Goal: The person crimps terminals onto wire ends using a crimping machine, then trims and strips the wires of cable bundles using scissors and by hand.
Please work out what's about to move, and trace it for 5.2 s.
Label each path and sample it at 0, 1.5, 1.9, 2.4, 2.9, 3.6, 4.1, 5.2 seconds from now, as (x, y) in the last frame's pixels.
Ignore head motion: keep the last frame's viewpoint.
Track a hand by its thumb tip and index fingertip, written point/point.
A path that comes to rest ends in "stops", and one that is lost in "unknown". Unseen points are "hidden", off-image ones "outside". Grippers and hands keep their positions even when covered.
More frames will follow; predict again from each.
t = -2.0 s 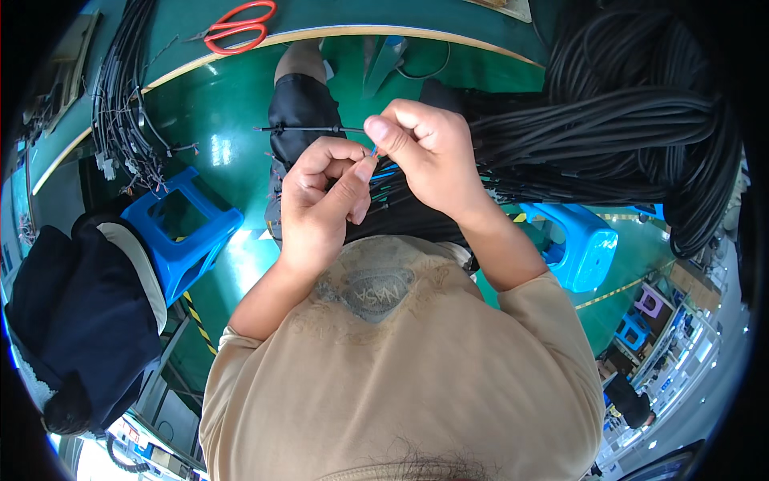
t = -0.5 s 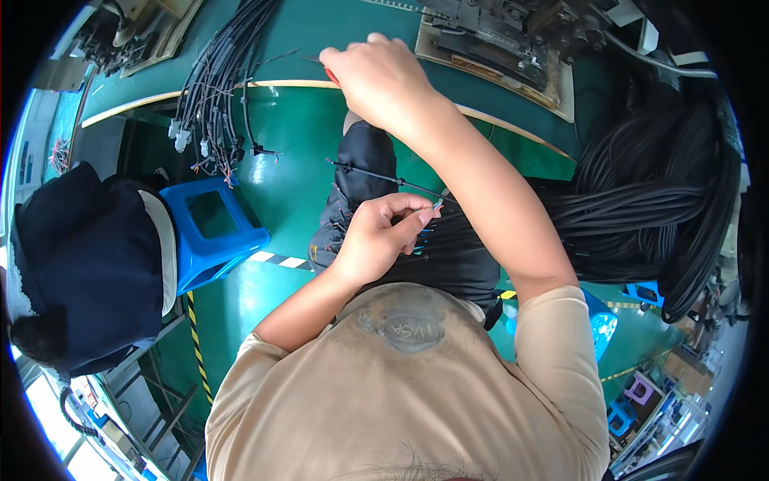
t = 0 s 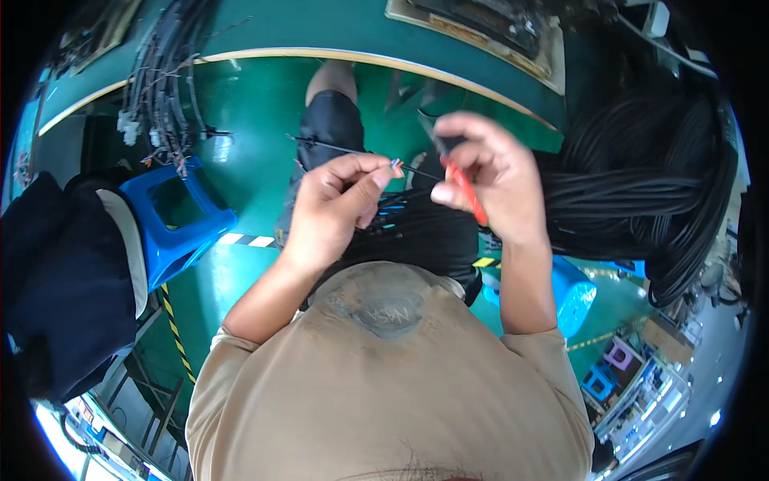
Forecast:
red-handled scissors: (457, 177) (455, 196) (329, 50) (335, 28) (335, 28) (335, 28) (335, 28) (327, 25)
black cable with colored wire ends: (394, 167) (411, 164) hidden hidden hidden hidden hidden hidden
black cable with colored wire ends: hidden hidden hidden (307, 153) (389, 195) (413, 198) (411, 203) (395, 175)
left hand: (384, 172)/(395, 172) (397, 151)/(405, 154) (285, 152)/(274, 136) (308, 159)/(306, 153) (383, 199)/(383, 194) (406, 200)/(402, 198) (401, 202)/(402, 202) (388, 179)/(400, 184)
right hand: (433, 194)/(439, 127) (438, 197)/(435, 172) (341, 35)/(348, 26) (326, 65)/(338, 50) (383, 186)/(404, 193) (412, 189)/(419, 194) (419, 201)/(426, 195) (338, 5)/(341, 5)

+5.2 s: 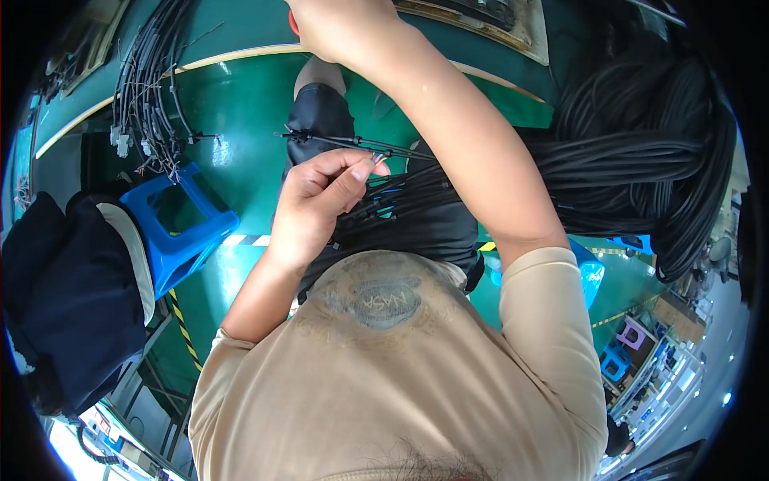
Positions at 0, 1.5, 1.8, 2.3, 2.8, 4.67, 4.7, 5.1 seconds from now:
red-handled scissors: (293, 22) (434, 206) (435, 207) (440, 151) (283, 36) (261, 18) stops
black cable with colored wire ends: (375, 161) (397, 171) (399, 172) (331, 140) hidden hidden hidden hidden
black cable with colored wire ends and gray connector: hidden hidden hidden hidden hidden (352, 182) (353, 182) (385, 171)
left hand: (368, 165)/(382, 170) (387, 173)/(399, 176) (388, 175)/(402, 176) (315, 115)/(326, 116) (306, 180)/(299, 170) (333, 164)/(346, 157) (338, 165)/(349, 159) (385, 178)/(391, 173)
right hand: (303, 1)/(306, 0) (423, 217)/(397, 180) (425, 219)/(400, 181) (422, 153)/(432, 130) (282, 3)/outside (359, 196)/(360, 180) (360, 197)/(361, 180) (383, 171)/(376, 141)

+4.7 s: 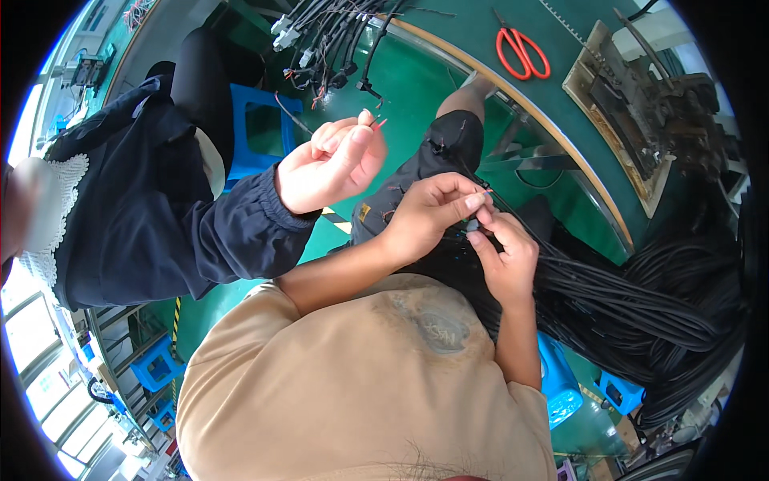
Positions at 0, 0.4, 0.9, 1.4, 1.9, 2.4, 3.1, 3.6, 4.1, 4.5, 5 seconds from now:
black cable with colored wire ends and gray connector: (475, 218) (512, 227) (493, 233) hidden hidden hidden hidden hidden hidden hidden hidden
short black-sleeved red and black wire: (332, 132) (332, 132) (334, 146) (391, 154) (468, 187) (496, 208) (496, 226) (502, 232) (503, 233) (494, 230) (435, 185)
left hand: (477, 197)/(485, 199) (505, 232)/(509, 231) (495, 218)/(501, 215) (423, 210)/(421, 172) (454, 183)/(450, 153) (479, 215)/(475, 208) (485, 230)/(484, 216) (488, 238)/(488, 220) (490, 230)/(489, 221) (482, 228)/(483, 221) (432, 179)/(450, 188)
right hand: (469, 232)/(479, 220) (516, 227)/(526, 203) (378, 123)/(385, 116) (446, 129)/(433, 137) (502, 174)/(484, 180) (539, 188)/(518, 189) (515, 237)/(520, 213) (527, 235)/(523, 221) (527, 234)/(526, 218) (518, 220)/(521, 217) (529, 177)/(525, 162)

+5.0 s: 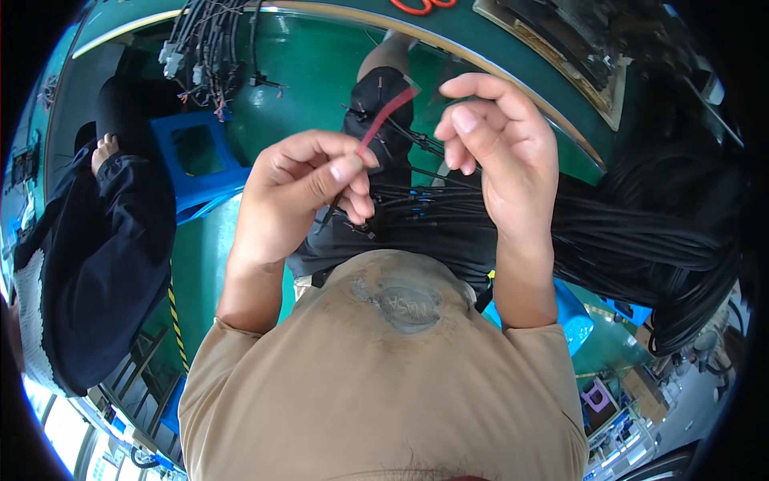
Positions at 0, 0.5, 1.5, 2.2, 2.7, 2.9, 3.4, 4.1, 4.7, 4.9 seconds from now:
red-handled scissors: (421, 4) (421, 4) (421, 4) (421, 4) (421, 4) (421, 4) (421, 4) (421, 4) (393, 9) (507, 171)
black cable with colored wire ends and gray connector: hidden hidden (399, 174) (451, 178) (463, 183) (460, 187) (459, 204) (445, 157) (440, 159) (447, 160)
short black-sleeved red and black wire: (356, 159) (211, 139) hidden hidden hidden hidden hidden hidden hidden hidden
left hand: (343, 156)/(370, 158) (150, 141)/(160, 125) (337, 159)/(345, 145) (445, 181)/(447, 181) (453, 181)/(453, 185) (451, 185)/(450, 190) (454, 196)/(448, 205) (437, 163)/(444, 168) (430, 162)/(442, 166) (435, 162)/(448, 168)
right hand: (453, 120)/(445, 105) (438, 172)/(437, 155) (407, 187)/(415, 177) (466, 175)/(469, 182) (475, 172)/(466, 192) (470, 183)/(470, 196) (468, 203)/(480, 201) (428, 34)/(429, 10) (408, 6)/outside (484, 190)/(485, 134)

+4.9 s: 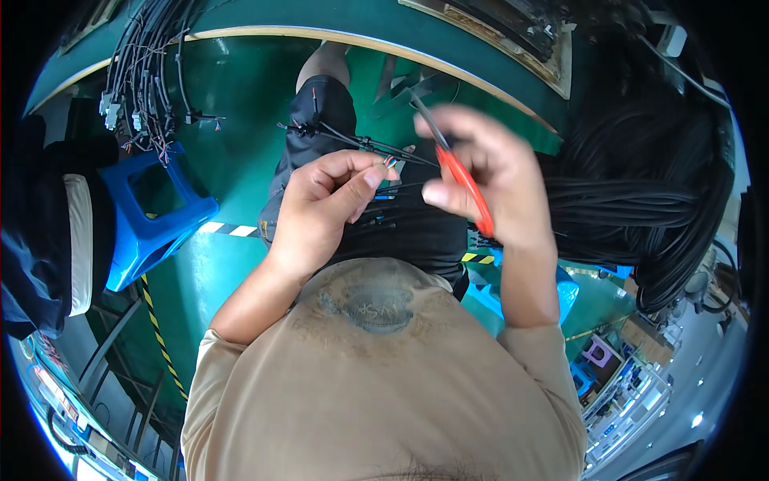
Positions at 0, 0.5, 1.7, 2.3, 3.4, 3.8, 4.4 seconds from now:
red-handled scissors: (452, 165) (440, 219) (339, 57) hidden (325, 10) stops
black cable with colored wire ends and gray connector: (389, 164) (405, 170) hidden hidden hidden hidden hidden
black cable with colored wire ends: hidden hidden hidden hidden (310, 197) (378, 202) (396, 227)
left hand: (377, 169)/(393, 171) (397, 173)/(405, 174) (292, 112)/(283, 96) (347, 208)/(340, 201) (262, 165)/(302, 151) (373, 215)/(368, 211) (388, 236)/(384, 240)
right hand: (433, 188)/(423, 129) (426, 227)/(409, 191) (341, 42)/(347, 28) outside (377, 221)/(382, 202) (394, 190)/(394, 189) (408, 225)/(415, 223)

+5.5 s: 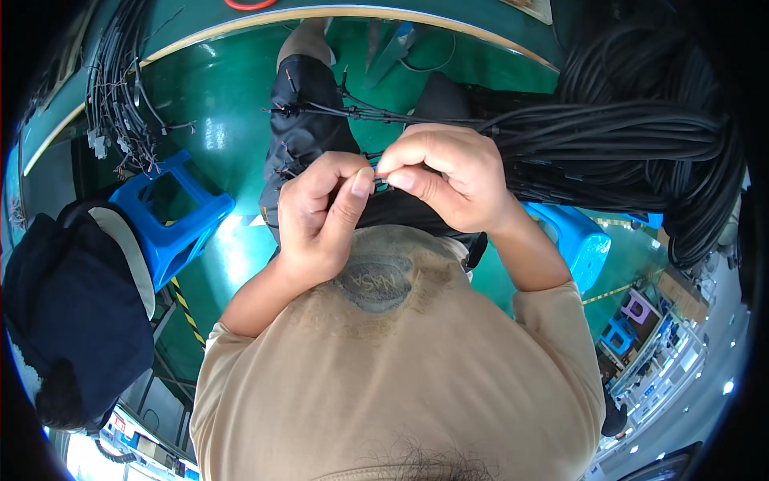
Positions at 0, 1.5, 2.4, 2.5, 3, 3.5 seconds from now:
red-handled scissors: (250, 4) (364, 93) (418, 181) (416, 179) (419, 176) (428, 105)
black cable with colored wire ends: (379, 177) (332, 130) (368, 133) (370, 133) (376, 133) (312, 108)
left hand: (365, 178)/(369, 185) (318, 142)/(338, 140) (357, 145)/(371, 142) (359, 143)/(374, 140) (362, 143)/(377, 146) (280, 95)/(292, 90)
right hand: (387, 181)/(390, 168) (361, 109)/(344, 66) (398, 187)/(384, 162) (397, 185)/(383, 158) (400, 180)/(380, 150) (406, 107)/(418, 86)

